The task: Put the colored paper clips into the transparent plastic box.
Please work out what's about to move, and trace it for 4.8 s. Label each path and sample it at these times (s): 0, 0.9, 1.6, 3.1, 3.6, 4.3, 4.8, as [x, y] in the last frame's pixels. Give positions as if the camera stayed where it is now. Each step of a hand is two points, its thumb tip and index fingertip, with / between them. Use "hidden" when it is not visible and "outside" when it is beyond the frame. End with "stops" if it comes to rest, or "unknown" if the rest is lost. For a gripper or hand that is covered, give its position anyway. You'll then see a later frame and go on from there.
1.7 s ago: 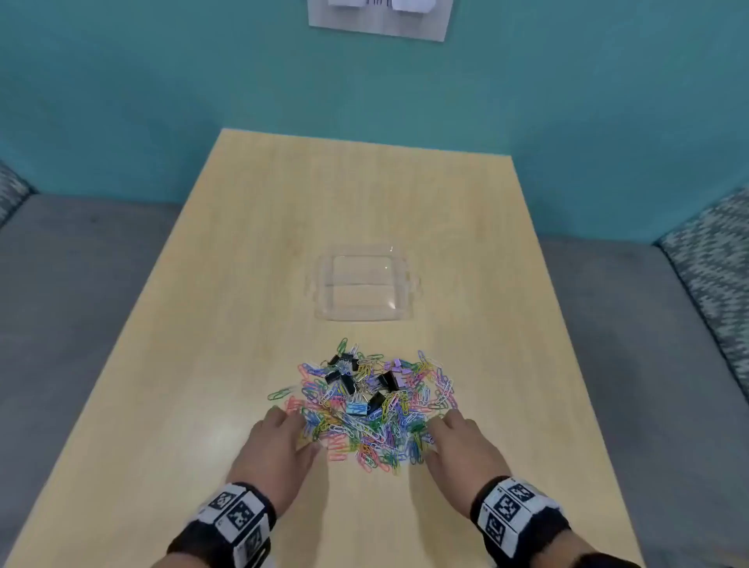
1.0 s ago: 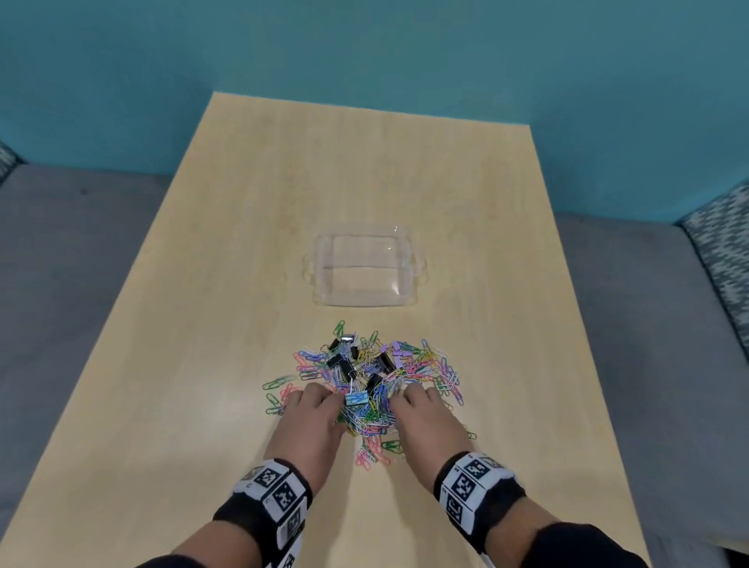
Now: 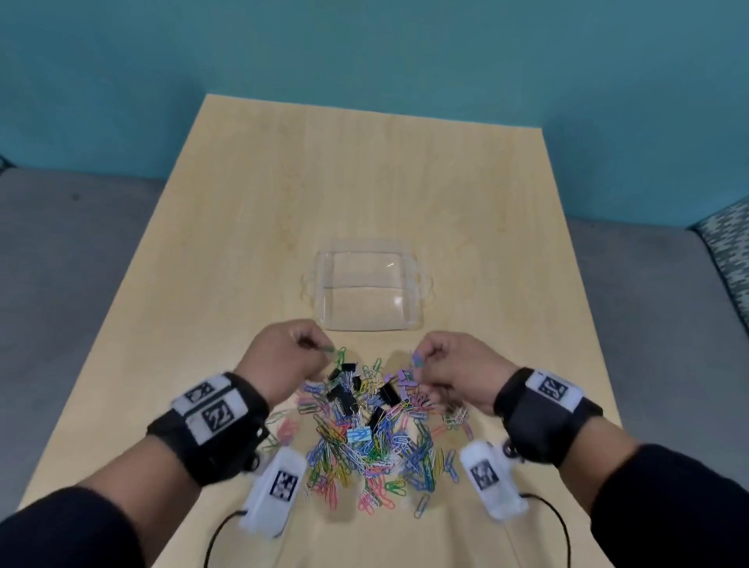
pile of colored paper clips: [374, 436] [374, 436] [370, 430] [373, 431] [367, 433] [365, 418] [367, 435]
left hand: [325, 362]/[326, 359] [303, 467]/[289, 440] [329, 451]/[336, 436] [257, 365]/[263, 362] [322, 464]/[322, 455] [346, 459]/[340, 441] [326, 455]/[330, 452]
right hand: [422, 382]/[421, 368] [439, 489]/[446, 451] [402, 458]/[403, 455] [464, 354]/[453, 346] [427, 463]/[413, 437] [397, 466]/[385, 450] [407, 457]/[402, 459]

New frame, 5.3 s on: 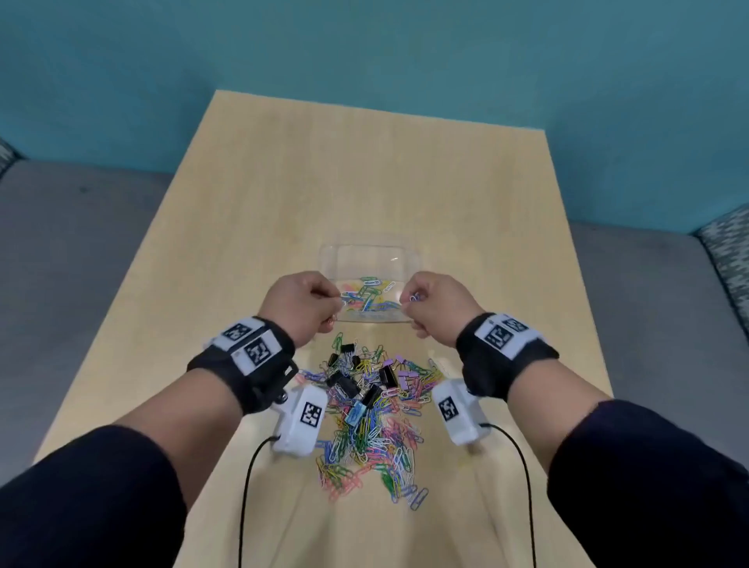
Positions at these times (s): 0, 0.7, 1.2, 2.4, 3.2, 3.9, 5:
pile of colored paper clips: [370, 422] [370, 422] [365, 407] [371, 413] [370, 414] [366, 412] [368, 418]
light blue binder clip: [356, 413] [356, 413] [358, 397] stops
left hand: [337, 305]/[336, 303] [316, 463]/[312, 443] [357, 447]/[353, 424] [345, 305]/[346, 303] [314, 398]/[315, 379] [346, 436]/[345, 427] [351, 287]/[352, 289]
right hand: [408, 307]/[405, 308] [458, 475]/[456, 453] [376, 450]/[375, 425] [410, 310]/[410, 308] [438, 411]/[426, 380] [393, 439]/[383, 428] [403, 288]/[410, 292]

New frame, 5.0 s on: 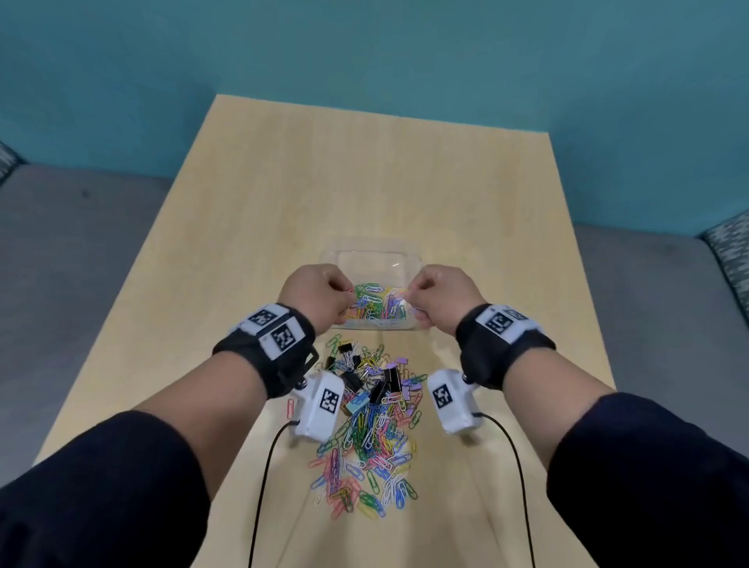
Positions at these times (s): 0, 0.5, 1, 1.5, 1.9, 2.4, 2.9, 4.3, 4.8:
left hand: [352, 296]/[352, 297] [282, 399]/[285, 392] [357, 460]/[353, 439] [340, 432]/[339, 441] [331, 418]/[333, 425] [350, 284]/[353, 283] [361, 504]/[338, 427] [336, 430]/[334, 439] [355, 280]/[354, 284]
right hand: [405, 296]/[411, 301] [444, 416]/[436, 405] [381, 466]/[375, 446] [398, 441]/[394, 431] [405, 442]/[410, 442] [391, 288]/[394, 282] [384, 504]/[400, 421] [408, 439]/[406, 434] [389, 283]/[389, 279]

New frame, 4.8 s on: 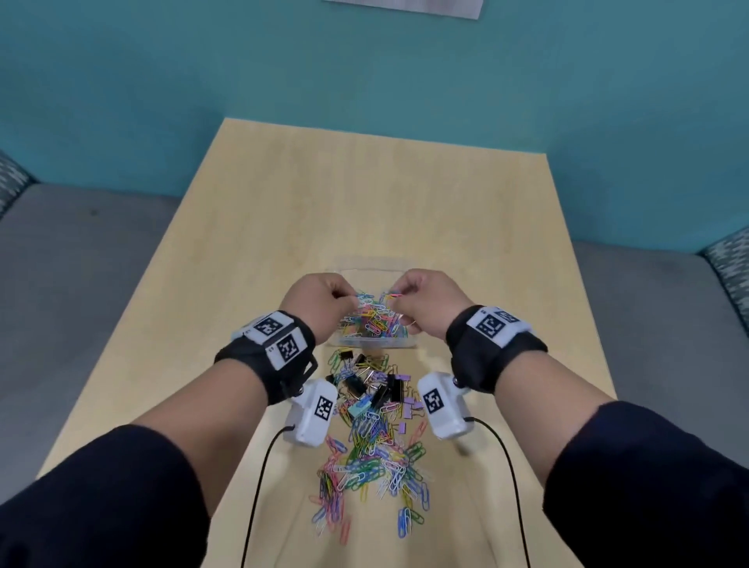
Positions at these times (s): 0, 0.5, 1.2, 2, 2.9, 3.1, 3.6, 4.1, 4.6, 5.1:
pile of colored paper clips: [372, 445] [372, 445] [369, 425] [369, 442] [367, 444] [367, 442] [367, 452] [365, 431] [365, 435] [369, 445]
light blue binder clip: [360, 405] [360, 405] [360, 405] [360, 405] [355, 420] [353, 424] stops
left hand: [357, 299]/[356, 303] [338, 549]/[329, 461] [339, 486]/[351, 461] [342, 356]/[341, 359] [352, 397]/[354, 380] [348, 388]/[352, 364] [304, 483]/[295, 450] [352, 499]/[372, 446] [322, 505]/[335, 496] [331, 478]/[338, 484]
right hand: [391, 302]/[391, 298] [418, 547]/[422, 453] [410, 478]/[389, 462] [416, 358]/[410, 356] [379, 407]/[369, 380] [386, 398]/[372, 372] [448, 492]/[434, 450] [384, 487]/[375, 446] [408, 506]/[392, 491] [406, 477]/[403, 480]

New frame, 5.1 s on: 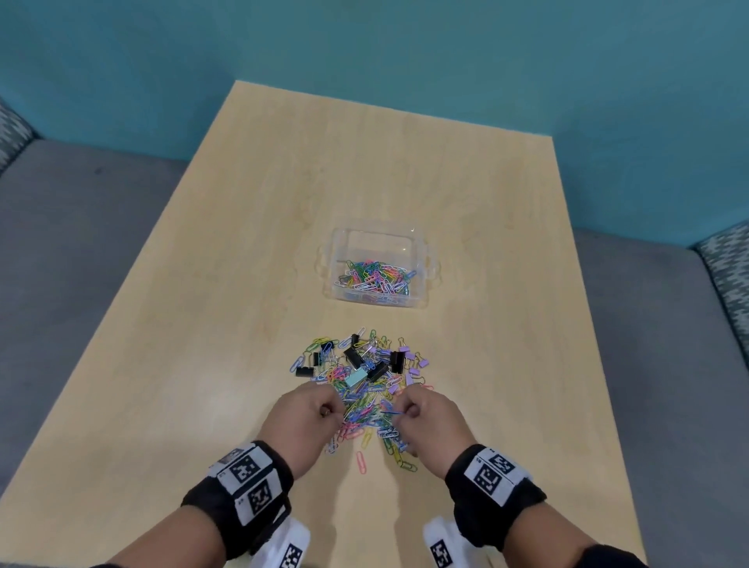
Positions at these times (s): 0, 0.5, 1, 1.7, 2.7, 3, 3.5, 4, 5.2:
left hand: [332, 420]/[339, 423] [359, 271]/[364, 271] [304, 411]/[297, 393] [346, 421]/[354, 418] [363, 268]/[364, 271] [337, 291]/[343, 277] [351, 458]/[344, 396] [325, 429]/[347, 421] [361, 261]/[366, 254]
right hand: [402, 423]/[399, 424] [410, 277]/[407, 276] [424, 427]/[422, 401] [391, 431]/[378, 418] [402, 277]/[402, 278] [417, 291]/[416, 285] [374, 466]/[389, 399] [409, 430]/[383, 415] [395, 266]/[400, 267]

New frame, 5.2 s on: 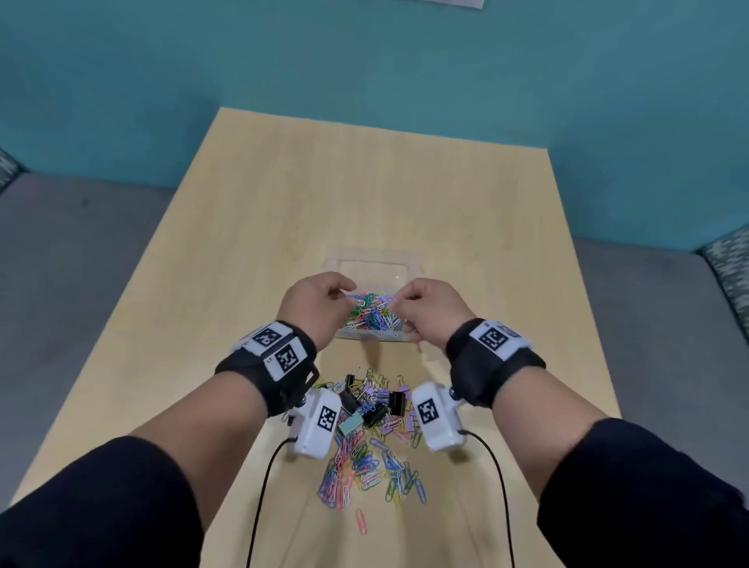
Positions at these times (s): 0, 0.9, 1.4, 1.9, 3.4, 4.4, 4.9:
pile of colored paper clips: [370, 439] [362, 415] [364, 422] [365, 429] [364, 414] [369, 433] [369, 433]
left hand: [352, 300]/[357, 293] [349, 479]/[362, 445] [325, 478]/[341, 470] [339, 458]/[347, 464] [346, 468]/[357, 450] [336, 449]/[340, 453] [357, 297]/[361, 293]
right hand: [389, 304]/[394, 304] [370, 481]/[364, 434] [401, 479]/[389, 469] [396, 458]/[394, 466] [384, 471]/[370, 441] [401, 455]/[403, 458] [394, 292]/[394, 295]

